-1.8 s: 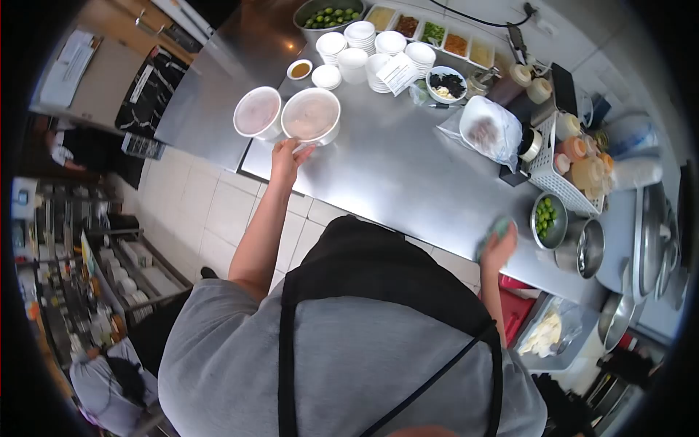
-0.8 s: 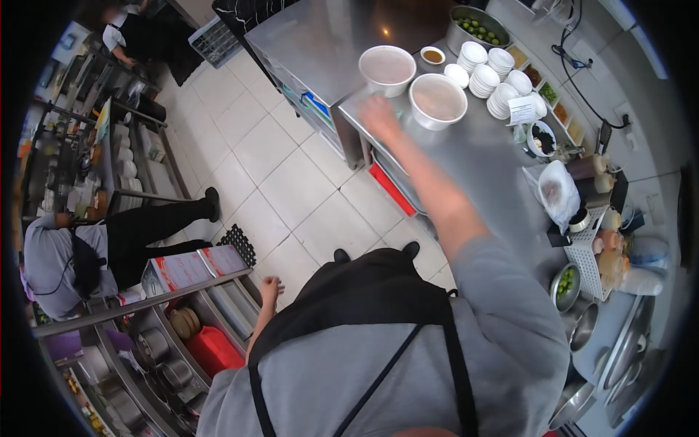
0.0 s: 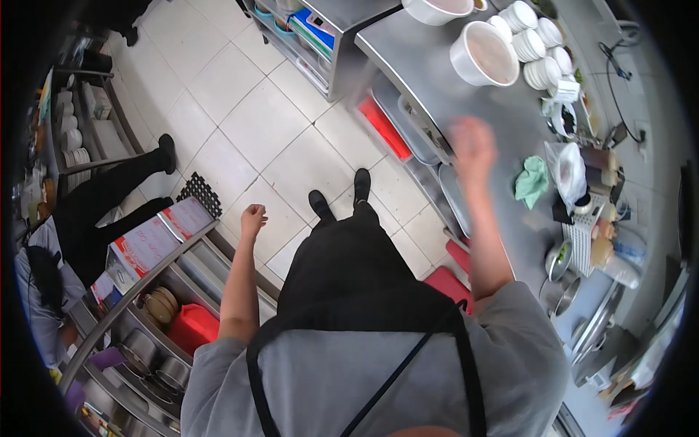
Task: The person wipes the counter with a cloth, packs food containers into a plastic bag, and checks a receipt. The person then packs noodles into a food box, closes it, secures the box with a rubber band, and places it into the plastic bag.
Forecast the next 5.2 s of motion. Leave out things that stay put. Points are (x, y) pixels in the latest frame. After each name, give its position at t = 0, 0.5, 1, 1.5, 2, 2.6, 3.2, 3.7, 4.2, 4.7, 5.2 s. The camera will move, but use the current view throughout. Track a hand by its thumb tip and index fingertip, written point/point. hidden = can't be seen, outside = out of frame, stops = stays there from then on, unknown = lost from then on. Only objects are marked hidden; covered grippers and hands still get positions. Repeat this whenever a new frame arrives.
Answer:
red plastic bag: (384, 128) (373, 114) (373, 137) (357, 204) (434, 231) (470, 254) (477, 255) (490, 255) (520, 228) (483, 249) (464, 212)
left hand: (264, 209)/(265, 210) (282, 271)/(283, 274) (314, 224)/(303, 214) (299, 197)/(325, 184) (327, 130)/(338, 106) (469, 262)/(467, 255) (469, 239)/(462, 237) (489, 251)/(481, 246) (464, 219)/(472, 196) (481, 193)/(483, 188) (358, 156)/(370, 130)
right hand: (455, 136)/(454, 129) (378, 118)/(380, 113) (352, 140)/(356, 138) (384, 211)/(385, 162) (470, 272)/(465, 248) (449, 225)/(457, 218) (494, 255)/(492, 243) (484, 248)/(488, 226) (552, 250)/(559, 245) (540, 315)/(554, 311) (481, 239)/(478, 219)

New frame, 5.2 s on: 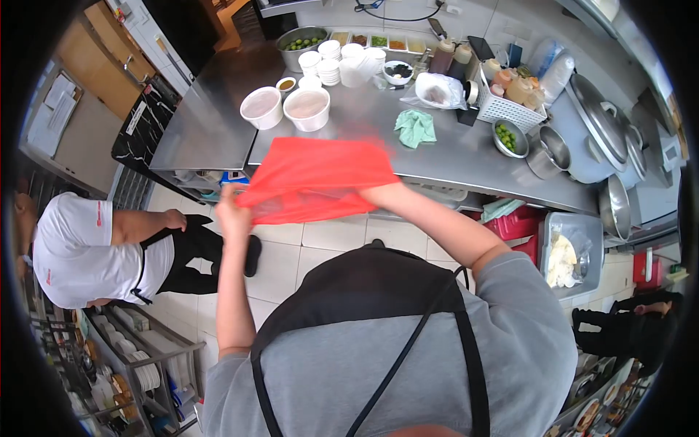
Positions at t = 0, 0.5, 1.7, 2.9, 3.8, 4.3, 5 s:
white lidded tub with brownish food: (307, 108) (307, 108) (346, 81) (340, 91) (335, 110) (339, 130) hidden
red plastic bag: (319, 180) (321, 207) (310, 80) (320, 87) (320, 109) (316, 114) (273, 103)
left hand: (254, 204)/(249, 190) (268, 232)/(271, 221) (264, 81)/(279, 69) (273, 91)/(281, 71) (269, 100)/(276, 87) (263, 121)/(273, 99) (244, 114)/(248, 102)
right hand: (346, 181)/(341, 177) (349, 196)/(343, 189) (366, 89)/(364, 85) (374, 78)/(389, 75) (331, 114)/(325, 111) (334, 122)/(330, 123) (275, 100)/(273, 97)

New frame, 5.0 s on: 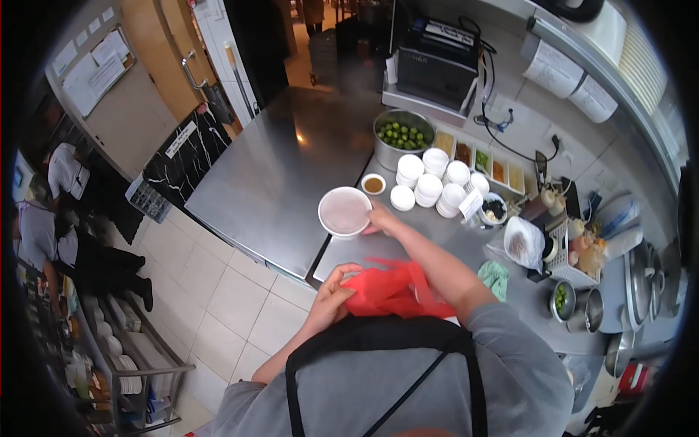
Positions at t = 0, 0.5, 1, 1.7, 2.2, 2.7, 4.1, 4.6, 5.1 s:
green cloth: (494, 280) (494, 280) (494, 280) (494, 280) (494, 280) (494, 280) (371, 250) (476, 287) (485, 311)
white lidded tub with pinkish food: (345, 212) (391, 247) (400, 263) (373, 253) (376, 269) (382, 273) hidden hidden hidden
red plastic bag: (395, 291) (412, 288) (393, 273) (383, 266) (405, 273) (402, 282) (277, 201) (274, 201) (324, 219)
left hand: (354, 290)/(359, 267) (346, 235)/(354, 230) (377, 231)/(375, 236) (347, 215)/(348, 192) (371, 265)/(375, 250) (375, 290)/(384, 258) (276, 201)/(277, 191) (273, 200)/(274, 192) (371, 221)/(365, 207)
right hand: (364, 215)/(360, 204) (426, 237)/(416, 221) (422, 262)/(414, 248) (378, 258)/(376, 244) (385, 275)/(387, 249) (396, 297)/(399, 277) (375, 270)/(370, 255) (475, 307)/(475, 292) (496, 321)/(492, 312)

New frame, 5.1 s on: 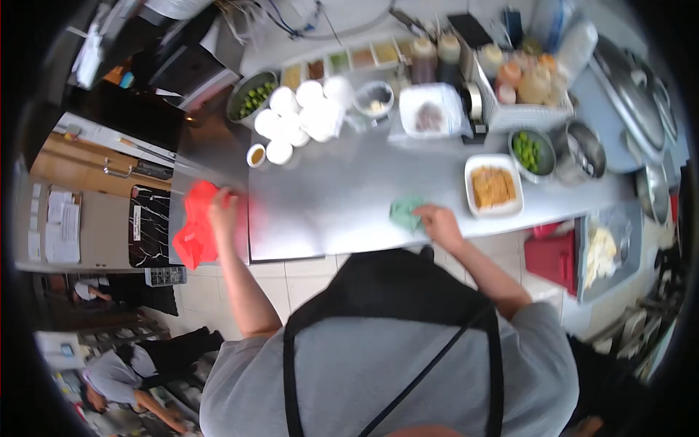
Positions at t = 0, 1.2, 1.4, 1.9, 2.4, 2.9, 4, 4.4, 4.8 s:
green cloth: (407, 214) (409, 175) (409, 175) (409, 175) (409, 175) (403, 175) (393, 168) (399, 172) (413, 225)
red plastic bag: (199, 224) (187, 233) (187, 233) (187, 233) (197, 226) (229, 209) (282, 187) (269, 169) (269, 169)
printed paper receipt: hidden (181, 4) (184, 8) outside stops
left hand: (233, 201)/(225, 192) (188, 43)/(176, 50) (187, 42)/(176, 49) (230, 173)/(220, 167) (213, 208)/(213, 204) (242, 218)/(243, 213) (266, 224)/(266, 225) (233, 216)/(232, 214) (220, 198)/(213, 190)
right hand: (429, 220)/(417, 212) (535, 196)/(541, 188) (544, 202)/(550, 195) (461, 165)/(463, 162) (410, 180)/(411, 170) (412, 188)/(408, 176) (355, 172)/(358, 156) (361, 173)/(360, 154) (426, 248)/(410, 233)

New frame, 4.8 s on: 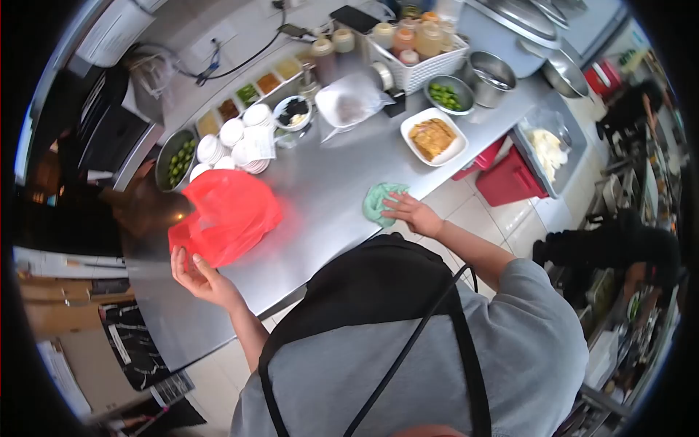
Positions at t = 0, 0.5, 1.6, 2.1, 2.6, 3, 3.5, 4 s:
green cloth: (383, 203) (482, 134) (521, 88) (471, 151) (383, 148) (295, 196) (429, 178) (439, 187)
square white bowl of fried cutlet: (434, 138) (434, 138) (431, 139) (414, 149) (330, 238) (309, 269) (363, 188) (436, 146)
left hand: (195, 257)/(184, 251) (354, 187)/(353, 181) (436, 163)/(428, 159) (413, 174)/(406, 166) (337, 274)/(327, 261) (318, 305)/(310, 291) (355, 225)/(352, 210) (433, 174)/(429, 163)
right hand: (406, 216)/(385, 210) (492, 149)/(483, 133) (518, 88)/(521, 80) (489, 156)/(481, 142) (379, 164)/(373, 140) (303, 221)/(287, 204) (446, 183)/(433, 178) (463, 148)/(443, 147)

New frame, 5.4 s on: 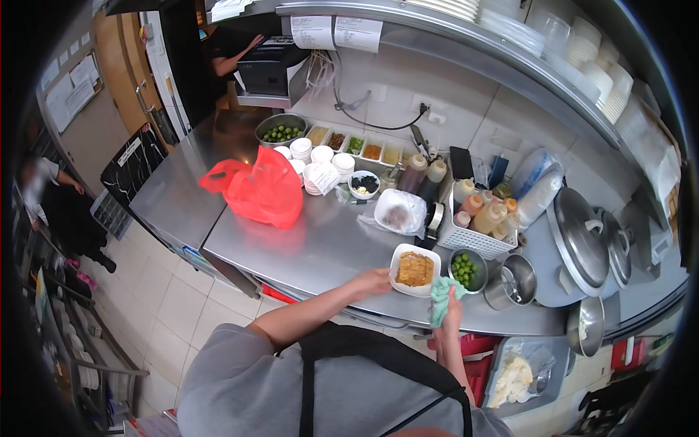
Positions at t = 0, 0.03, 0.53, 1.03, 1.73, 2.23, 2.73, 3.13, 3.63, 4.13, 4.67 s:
green cloth: (443, 297) (439, 296) (349, 230) stops
white dish of broccoli stir-fry: hidden hidden hidden hidden hidden hidden (481, 316) (481, 316) (481, 316) (467, 318) (458, 324)
white cup: hidden hidden hidden hidden hidden hidden hidden (410, 359) (447, 380) (551, 317) (529, 307)
left hand: (389, 276)/(389, 272) (385, 274)/(385, 269) (314, 265)/(314, 258) (322, 271)/(321, 252) (324, 270)/(324, 252) (324, 269)/(324, 252) (325, 271)/(324, 256) (327, 272)/(327, 257) (366, 300)/(369, 290) (423, 321)/(423, 319) (395, 328)/(399, 324)
right hand: (453, 288)/(442, 285) (449, 284)/(436, 283) (336, 240)/(339, 231) (372, 348)/(375, 344) (404, 289)/(407, 290) (399, 289)/(399, 288) (398, 304)/(396, 301) (428, 360)/(419, 356) (470, 376)/(460, 372) (558, 313)/(557, 309) (522, 315)/(523, 307)

